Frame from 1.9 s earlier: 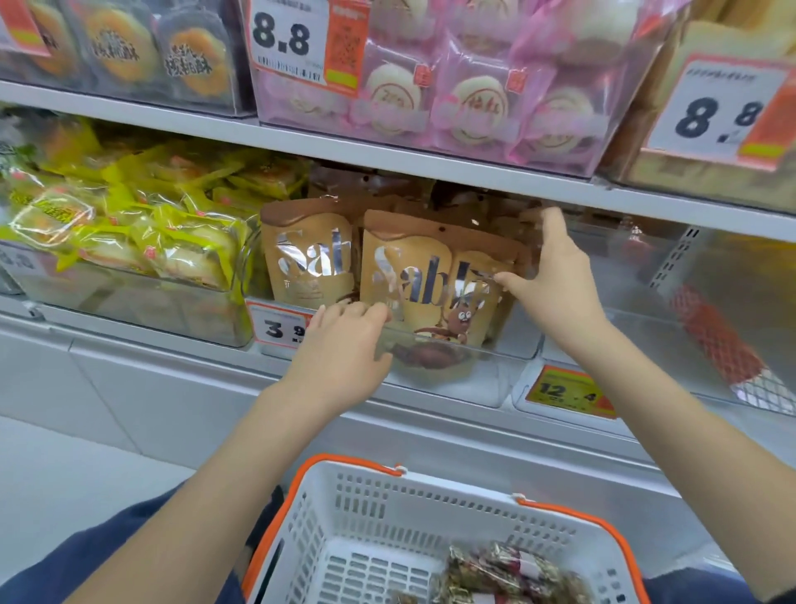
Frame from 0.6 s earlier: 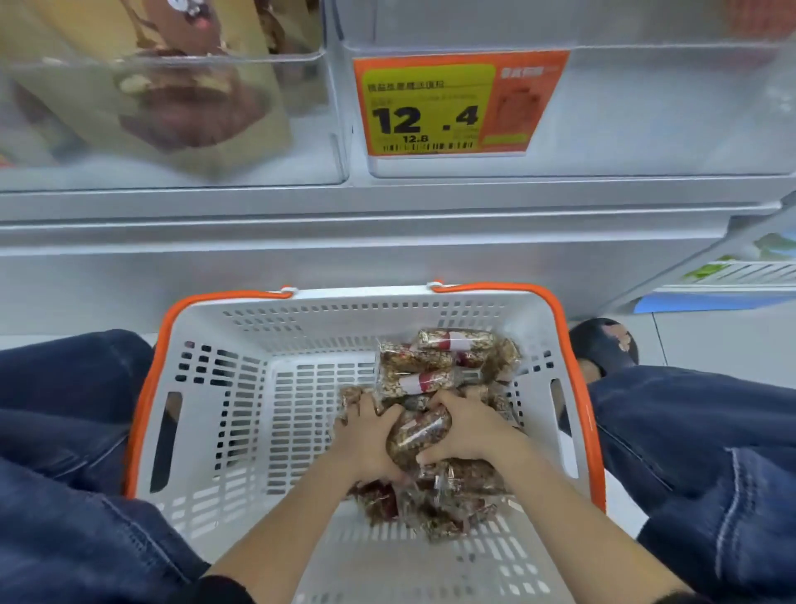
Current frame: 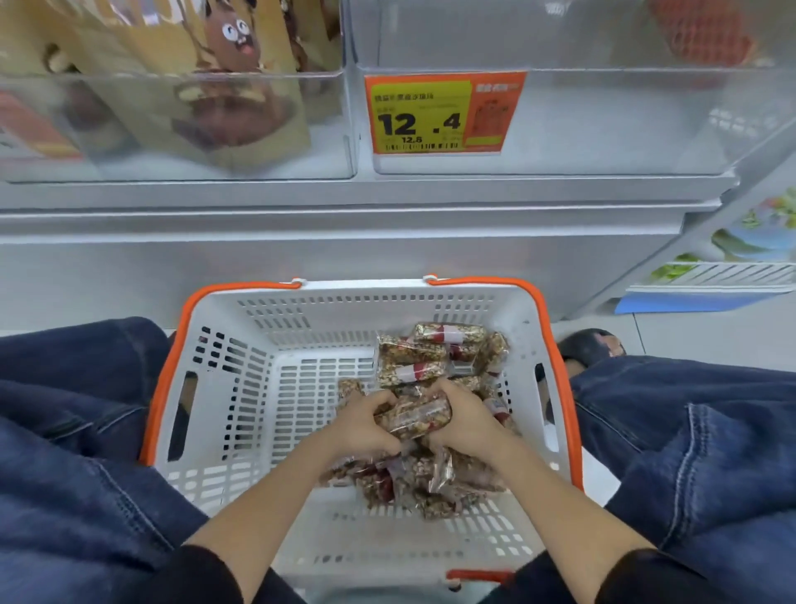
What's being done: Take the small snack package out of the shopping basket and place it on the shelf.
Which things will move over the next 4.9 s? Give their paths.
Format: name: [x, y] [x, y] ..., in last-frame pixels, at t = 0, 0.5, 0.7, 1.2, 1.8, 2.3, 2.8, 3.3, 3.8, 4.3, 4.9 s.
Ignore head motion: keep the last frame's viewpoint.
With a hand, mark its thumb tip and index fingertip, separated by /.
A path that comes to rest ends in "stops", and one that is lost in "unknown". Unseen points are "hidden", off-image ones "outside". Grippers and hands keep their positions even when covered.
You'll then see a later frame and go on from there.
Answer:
bunch of clear-wrapped nut bars: [414, 416] [429, 311] [545, 160] outside [459, 37] [446, 32] stops
bunch of nut bars with red and white labels: hidden hidden hidden hidden hidden hidden hidden [383, 419] [428, 266] outside [552, 124]
bunch of nut bars with red and white labels: hidden hidden hidden hidden hidden hidden hidden [434, 414] [741, 171] outside [550, 29]
left hand: [399, 457]/[403, 412] [412, 350]/[415, 285] [464, 246]/[494, 144] [511, 19]/outside [450, 40]/outside [407, 343]/[424, 313] [364, 474]/[383, 391] [397, 417]/[382, 409] [396, 245]/[364, 242] outside [508, 144]/[510, 71]
right hand: [428, 441]/[426, 401] [436, 361]/[432, 294] [552, 254]/[570, 119] outside [501, 95]/[475, 63] [455, 384]/[450, 342] [455, 461]/[414, 401] [439, 414]/[427, 387] outside outside [541, 24]/outside

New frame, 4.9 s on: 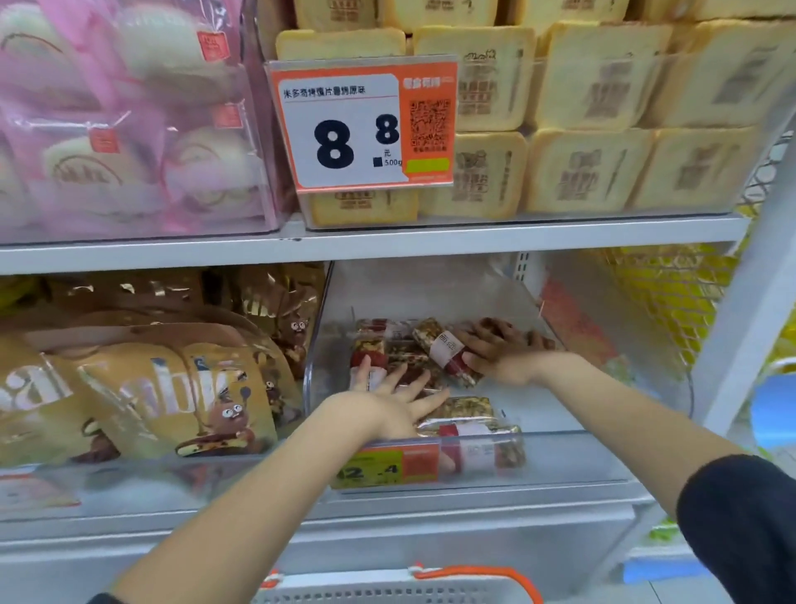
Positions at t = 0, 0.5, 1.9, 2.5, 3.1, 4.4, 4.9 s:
bunch of clear-wrapped nut bars: hidden hidden outside outside outside [480, 348] [485, 394]
bunch of clear-wrapped nut bars: hidden hidden outside outside outside [549, 373] [549, 398]
left hand: [447, 456]/[445, 386] [459, 473]/[481, 426] outside outside outside [529, 358]/[491, 338] [432, 603]/[442, 558]
right hand: [464, 351]/[454, 324] [570, 470]/[553, 473] outside outside outside [563, 376]/[527, 334] [489, 583]/[464, 557]

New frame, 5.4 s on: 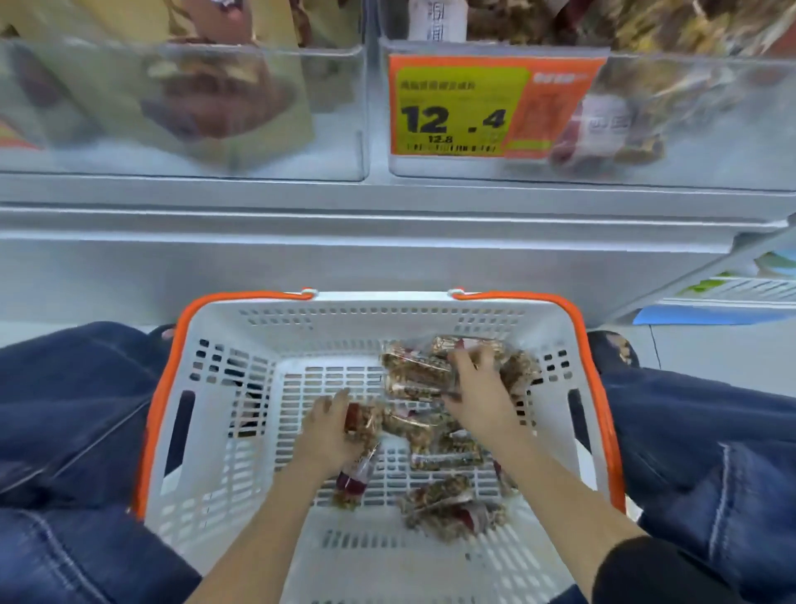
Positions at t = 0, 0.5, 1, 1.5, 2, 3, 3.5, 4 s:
bunch of clear-wrapped nut bars: [358, 442] [353, 436] [353, 435] [352, 453] [336, 417] outside outside outside
bunch of clear-wrapped nut bars: [420, 371] [410, 385] [408, 394] [405, 410] [400, 410] outside outside outside
left hand: [366, 446]/[346, 388] [371, 474]/[338, 398] [353, 478]/[340, 400] [367, 485]/[335, 437] [362, 437]/[341, 412] outside outside [370, 406]/[368, 349]
right hand: [443, 395]/[449, 349] [417, 433]/[403, 354] [408, 443]/[396, 369] [408, 458]/[405, 373] [395, 450]/[412, 362] outside outside [486, 414]/[477, 359]

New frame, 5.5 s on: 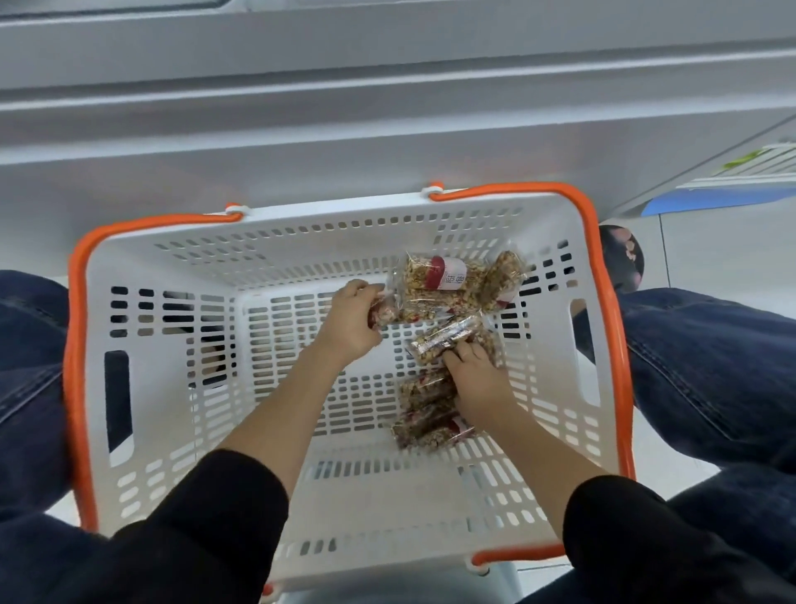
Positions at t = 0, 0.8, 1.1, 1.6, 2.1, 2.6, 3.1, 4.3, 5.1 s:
bunch of clear-wrapped nut bars: [417, 324] [370, 352] hidden hidden hidden hidden hidden hidden hidden
bunch of clear-wrapped nut bars: hidden hidden hidden hidden hidden hidden [439, 429] [449, 416] hidden
left hand: [377, 336]/[378, 285] [366, 321]/[358, 321] unknown
right hand: [468, 394]/[446, 354] [409, 350]/[396, 299] unknown

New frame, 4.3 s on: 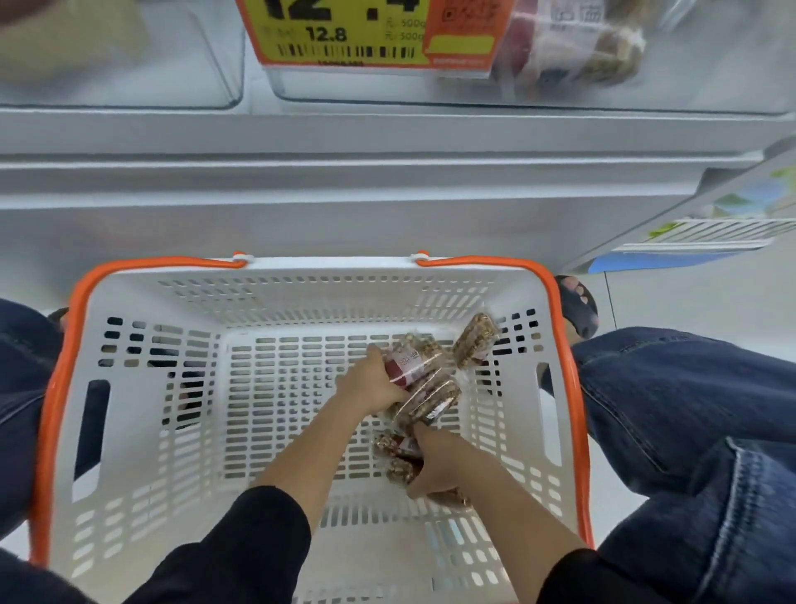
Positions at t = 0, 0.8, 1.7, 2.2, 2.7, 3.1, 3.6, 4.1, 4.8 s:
bunch of nut bars with red and white labels: [414, 364] hidden outside outside outside outside outside hidden hidden
bunch of clear-wrapped nut bars: [417, 458] hidden outside outside outside outside outside hidden hidden
pair of clear-wrapped nut bars: hidden hidden [443, 415] [443, 415] [419, 403] [345, 374] hidden hidden outside
clear-wrapped nut bar: [474, 339] [474, 339] [474, 339] [474, 339] [474, 339] [504, 318] [650, 216] outside hidden

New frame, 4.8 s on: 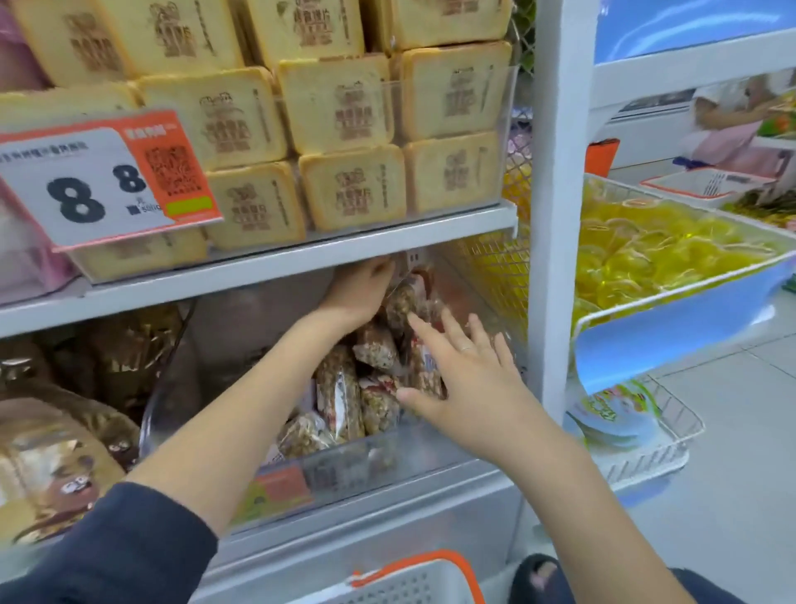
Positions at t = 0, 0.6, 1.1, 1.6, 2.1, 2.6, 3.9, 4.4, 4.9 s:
pair of clear-wrapped nut bars: [405, 303] [374, 317] hidden hidden hidden hidden hidden hidden hidden
bunch of nut bars with red and white labels: [326, 405] [312, 399] [305, 385] [317, 361] [404, 307] [384, 316] hidden hidden hidden
left hand: [393, 258]/[391, 249] [319, 393]/[268, 351] [331, 445]/[320, 406] [341, 408]/[340, 383] [401, 258]/[405, 272] [353, 281]/[333, 259] [279, 390]/[269, 351] [322, 307]/[319, 282] [284, 348]/[309, 313]
right hand: [397, 384]/[408, 306] [383, 366]/[378, 305] [306, 433]/[318, 342] [301, 419]/[331, 349] [393, 330]/[409, 248] [396, 327]/[425, 261] [351, 350]/[356, 293] [292, 376]/[288, 282] [337, 363]/[336, 309]

